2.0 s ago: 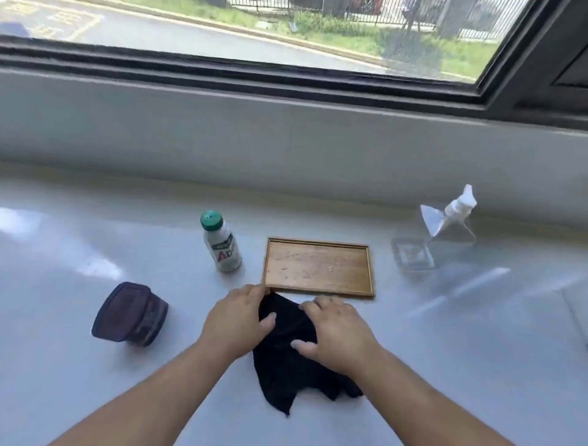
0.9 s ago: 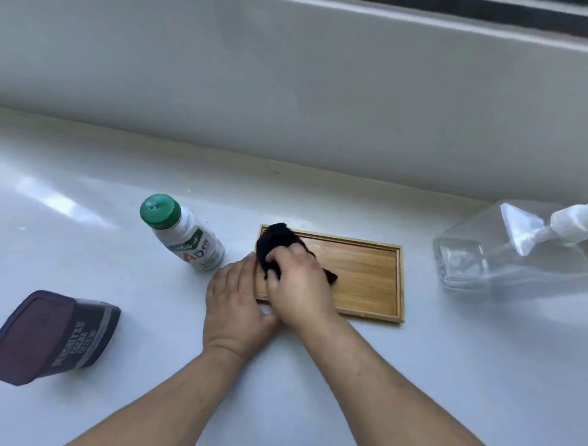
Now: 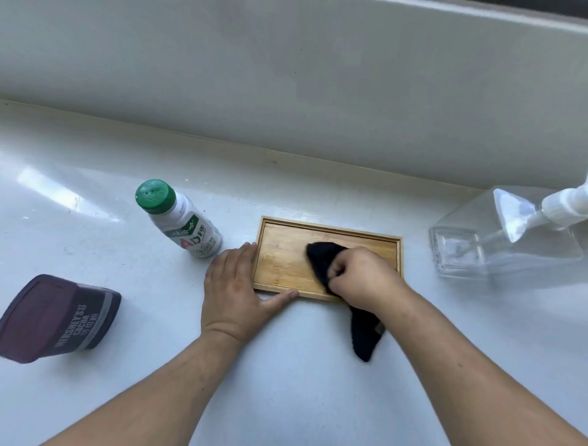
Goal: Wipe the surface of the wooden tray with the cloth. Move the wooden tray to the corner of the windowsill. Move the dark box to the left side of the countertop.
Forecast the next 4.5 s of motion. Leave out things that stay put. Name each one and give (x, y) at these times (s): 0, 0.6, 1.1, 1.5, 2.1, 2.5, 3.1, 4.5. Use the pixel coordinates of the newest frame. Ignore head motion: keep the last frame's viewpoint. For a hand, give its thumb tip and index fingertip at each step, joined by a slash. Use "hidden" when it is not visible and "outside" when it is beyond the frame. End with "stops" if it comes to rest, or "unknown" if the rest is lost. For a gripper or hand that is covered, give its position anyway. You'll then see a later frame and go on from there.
black cloth: (345, 290) (342, 254) (294, 354) (308, 359) stops
wooden tray: (328, 262) (328, 262) (328, 262) (326, 266) (491, 371) outside outside (571, 258)
dark purple box: (57, 317) (57, 317) (57, 317) (57, 317) hidden hidden hidden outside
left hand: (294, 291)/(249, 248) (294, 288)/(249, 248) (281, 284)/(250, 249) (270, 272)/(270, 247) (422, 381)/(431, 351) outside outside outside
right hand: (341, 286)/(334, 286) (345, 262)/(340, 251) (280, 403)/(274, 389) (395, 273)/(405, 268) outside outside outside (53, 419)/(116, 326)

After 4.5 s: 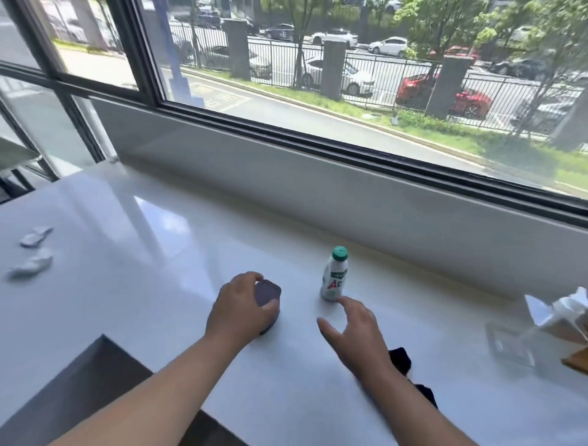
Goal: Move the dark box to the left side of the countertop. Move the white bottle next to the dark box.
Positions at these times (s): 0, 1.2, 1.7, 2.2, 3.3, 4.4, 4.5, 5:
dark purple box: (266, 302) outside outside outside stops
white bottle with green cap: (335, 274) (335, 274) (335, 274) (335, 274) (335, 274) outside outside outside
left hand: (273, 300)/(260, 277) outside outside outside (337, 277)/(328, 249) outside outside outside
right hand: (321, 319)/(336, 297) outside outside outside (339, 287)/(353, 281) outside outside outside

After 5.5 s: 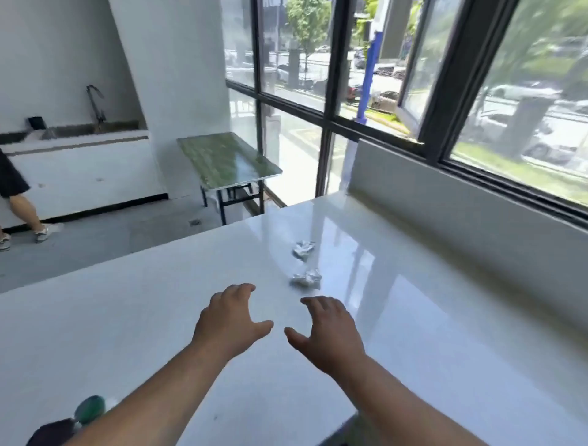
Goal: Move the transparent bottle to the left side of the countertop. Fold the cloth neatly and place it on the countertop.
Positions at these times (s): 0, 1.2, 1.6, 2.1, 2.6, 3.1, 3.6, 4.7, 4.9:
transparent pump bottle: outside outside outside outside (220, 382) (122, 309) (121, 327) hidden hidden
left hand: (273, 320)/(253, 285) outside outside outside (239, 441)/(188, 351) (130, 333)/(90, 281) (130, 333)/(102, 302) outside/(485, 441) outside
right hand: (286, 329)/(301, 300) outside outside outside outside/(241, 394) (146, 341)/(141, 324) (141, 340)/(141, 330) outside outside

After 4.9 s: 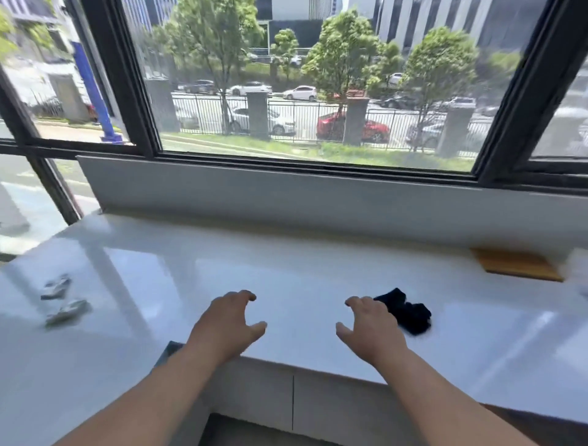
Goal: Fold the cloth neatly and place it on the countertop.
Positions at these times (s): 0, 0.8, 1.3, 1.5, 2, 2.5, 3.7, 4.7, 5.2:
black cloth: (404, 312) (390, 311) (374, 261) (374, 228) (372, 217) (374, 194) (373, 220) (377, 218) (368, 247)
left hand: (264, 321)/(254, 294) (375, 295)/(367, 282) (365, 251)/(360, 248) (379, 218)/(374, 222) (368, 167)/(369, 180) (382, 148)/(385, 160) (342, 191)/(340, 186) (380, 180)/(379, 178) (368, 215)/(358, 216)
right hand: (337, 322)/(347, 302) (397, 310)/(408, 297) (389, 239)/(388, 245) (391, 199)/(383, 203) (402, 209)/(404, 221) (395, 198)/(375, 219) (420, 195)/(416, 192) (391, 196)/(385, 188) (385, 225)/(381, 217)

